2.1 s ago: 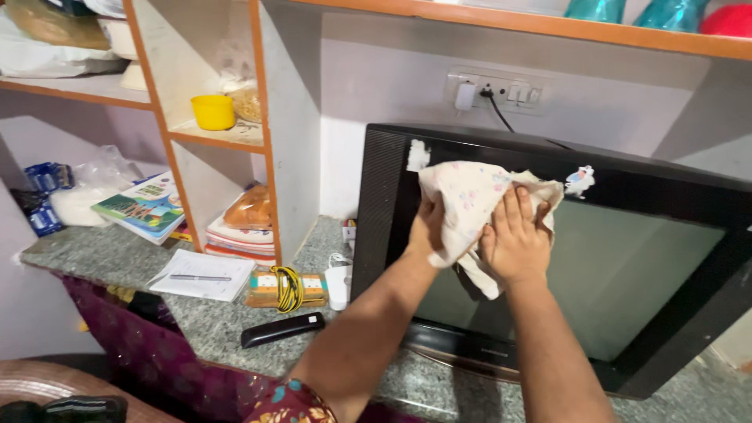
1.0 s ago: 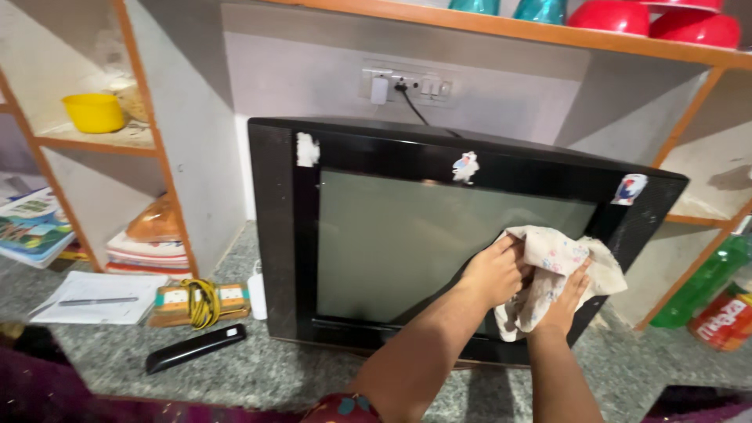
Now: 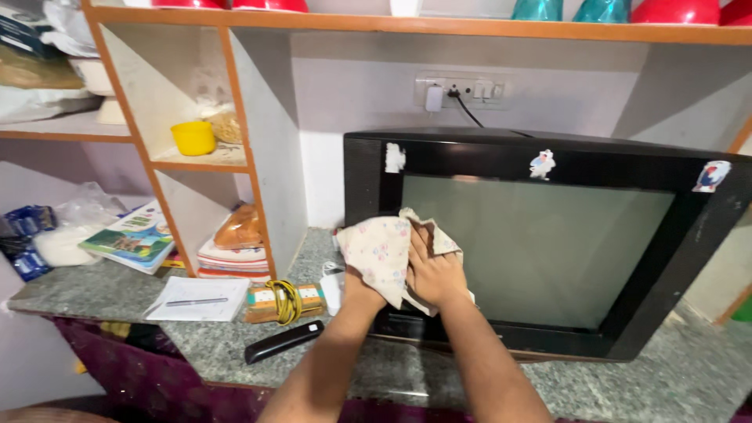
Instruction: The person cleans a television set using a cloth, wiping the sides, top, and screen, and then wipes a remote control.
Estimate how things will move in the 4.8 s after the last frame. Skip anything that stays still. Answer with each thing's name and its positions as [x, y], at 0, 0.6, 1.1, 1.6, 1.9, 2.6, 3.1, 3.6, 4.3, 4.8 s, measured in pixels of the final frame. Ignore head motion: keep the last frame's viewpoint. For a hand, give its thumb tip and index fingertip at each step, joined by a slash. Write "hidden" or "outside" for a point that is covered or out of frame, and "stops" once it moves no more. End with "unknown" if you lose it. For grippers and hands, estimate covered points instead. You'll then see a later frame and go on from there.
white floral cloth: [394, 253] [588, 298] [565, 342] [427, 342] [392, 308] [401, 218] [382, 342] [406, 217] [430, 247] [423, 337]
left hand: [398, 264]/[391, 237] [576, 320]/[577, 288] [532, 357]/[537, 340] [406, 355]/[412, 332] [386, 307]/[386, 278] [388, 225]/[373, 195] [372, 355]/[365, 336] [389, 178]/[396, 156] [418, 244]/[421, 217] [391, 353]/[415, 330]
right hand: [404, 263]/[408, 231] [592, 323]/[597, 296] [561, 364]/[569, 332] [431, 363]/[444, 332] [397, 334]/[401, 294] [374, 242]/[388, 196] [389, 349]/[384, 328] [446, 194]/[441, 184] [420, 244]/[429, 216] [436, 356]/[421, 333]

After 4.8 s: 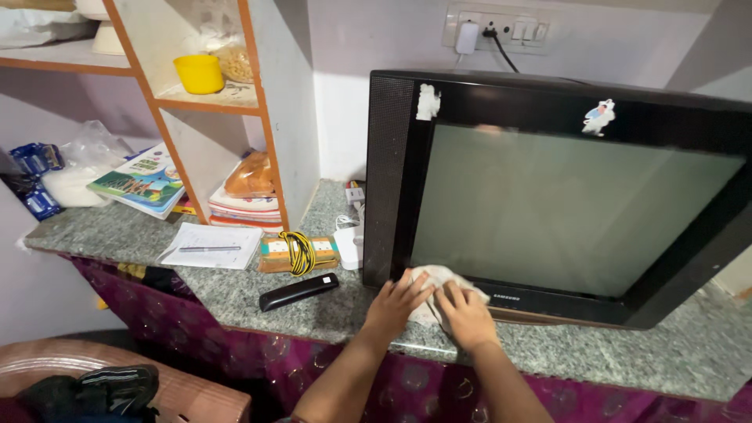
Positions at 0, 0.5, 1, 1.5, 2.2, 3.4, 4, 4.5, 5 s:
white floral cloth: [439, 291] [539, 131] [547, 170] [507, 309] [619, 117] [645, 284] [504, 292] [601, 263] [459, 109]
left hand: [406, 306]/[432, 285] [524, 117]/[557, 84] [526, 183]/[549, 150] [487, 328]/[510, 306] [574, 90]/[574, 68] [560, 105]/[559, 78] [565, 104]/[563, 75] [478, 122]/[486, 79] [368, 133]/[354, 113]
right hand: [452, 310]/[438, 287] [555, 142]/[556, 104] [549, 189]/[562, 152] [526, 323]/[527, 308] [621, 116]/[629, 69] [657, 278]/[693, 273] [487, 277]/[508, 268] [580, 241]/[645, 255] [387, 110]/[400, 62]

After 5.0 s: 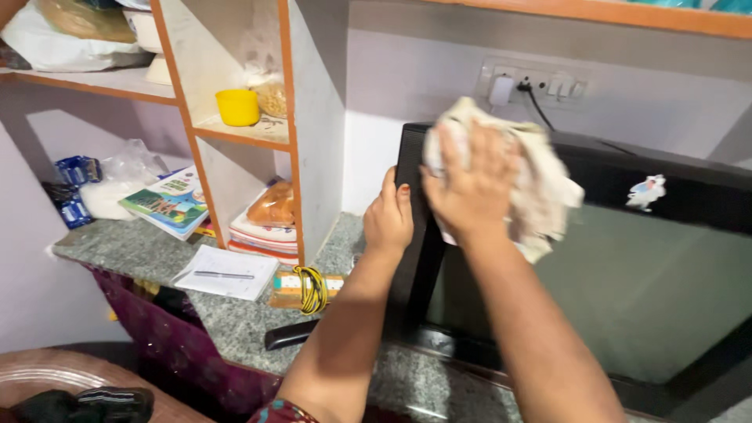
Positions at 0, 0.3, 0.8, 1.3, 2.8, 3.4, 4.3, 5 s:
white floral cloth: [503, 176] [489, 166] [725, 213] [725, 253] [470, 287] [502, 277] [614, 246] outside
left hand: [405, 186]/[393, 165] [406, 186]/[394, 168] [404, 193]/[395, 175] [405, 193]/[395, 173] [410, 268]/[405, 234] [476, 162]/[478, 131] [480, 170]/[481, 132] [477, 165]/[473, 131]
right hand: [428, 168]/[446, 126] [415, 170]/[422, 118] [695, 199]/[737, 177] [647, 188]/[694, 166] [446, 292]/[433, 256] [448, 278]/[455, 244] [547, 269]/[556, 219] [718, 318]/outside

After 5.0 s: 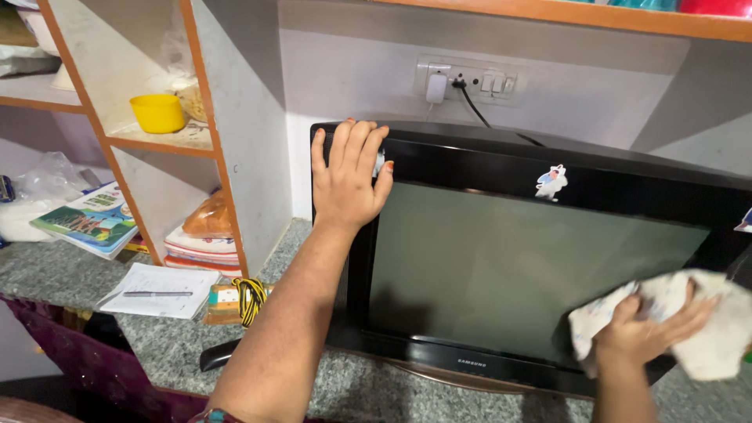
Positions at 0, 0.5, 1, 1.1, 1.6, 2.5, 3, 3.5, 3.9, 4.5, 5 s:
white floral cloth: [664, 320] [513, 350] [615, 268] [618, 295] [438, 299] [409, 329] [441, 212] [603, 179] [683, 232] [420, 164] [415, 163]
left hand: [389, 162]/[381, 128] [388, 165]/[380, 130] [388, 163]/[382, 128] [388, 163]/[381, 129] [381, 172]/[377, 130] [375, 184]/[370, 152] [379, 192]/[369, 153] [377, 170]/[369, 154] [375, 168]/[374, 151] [376, 200]/[355, 155] [376, 187]/[355, 148]
right hand: [631, 297]/[691, 292] [477, 330]/[513, 314] [568, 253]/[644, 231] [583, 278]/[655, 269] [391, 297]/[405, 272] [372, 337]/[370, 310] [393, 220]/[406, 195] [532, 150]/[554, 149] [585, 165]/[605, 165] [373, 125]/[396, 124] [362, 139]/[390, 133]

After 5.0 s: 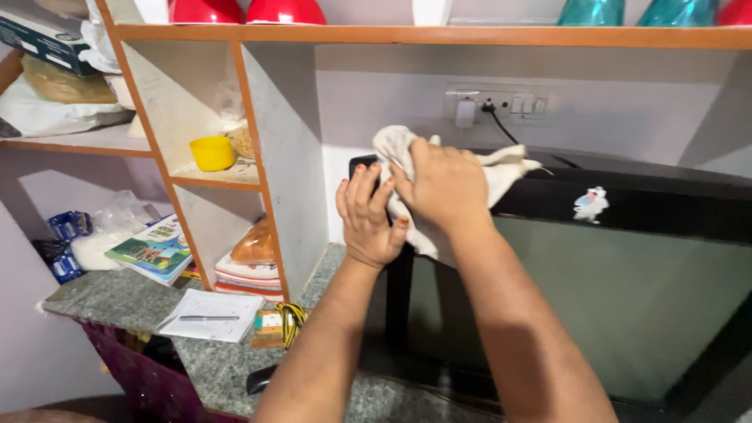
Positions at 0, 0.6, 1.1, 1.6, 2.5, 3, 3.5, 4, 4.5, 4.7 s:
white floral cloth: [447, 188] outside [719, 218] [536, 208] [421, 185] [466, 202] [743, 235] [751, 320] [620, 391] [642, 287]
left hand: [409, 212]/[389, 176] [411, 199]/[392, 165] [404, 203]/[384, 171] [400, 204]/[384, 173] [371, 224]/[344, 170] [477, 215]/[469, 168] [748, 248]/outside [741, 356]/outside [593, 394]/[634, 380] [586, 288]/[617, 257]
right hand: [395, 168]/[422, 161] [736, 191]/outside [712, 192]/[741, 204] [488, 169]/[520, 172] [365, 163]/[394, 158] [445, 203]/[443, 166] [719, 245]/[734, 185] [694, 324]/[732, 285] [596, 401]/[618, 369] [611, 294]/[620, 256]

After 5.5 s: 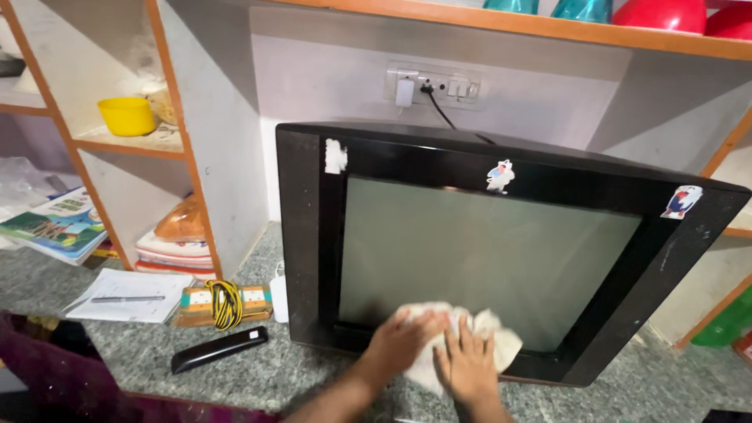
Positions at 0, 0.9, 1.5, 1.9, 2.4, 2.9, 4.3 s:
white floral cloth: [452, 341] [400, 348] [378, 179] [362, 320] [410, 207] [576, 195] [507, 184]
left hand: [426, 339]/[445, 318] [373, 346]/[384, 326] [346, 184]/[350, 148] [337, 324]/[340, 298] [386, 209]/[385, 174] [573, 159]/[545, 158] [492, 157]/[474, 153]
right hand: [437, 349]/[450, 320] [387, 358]/[397, 330] [360, 189]/[361, 154] [353, 330]/[356, 303] [405, 220]/[407, 184] [577, 170]/[578, 161] [509, 147]/[517, 157]

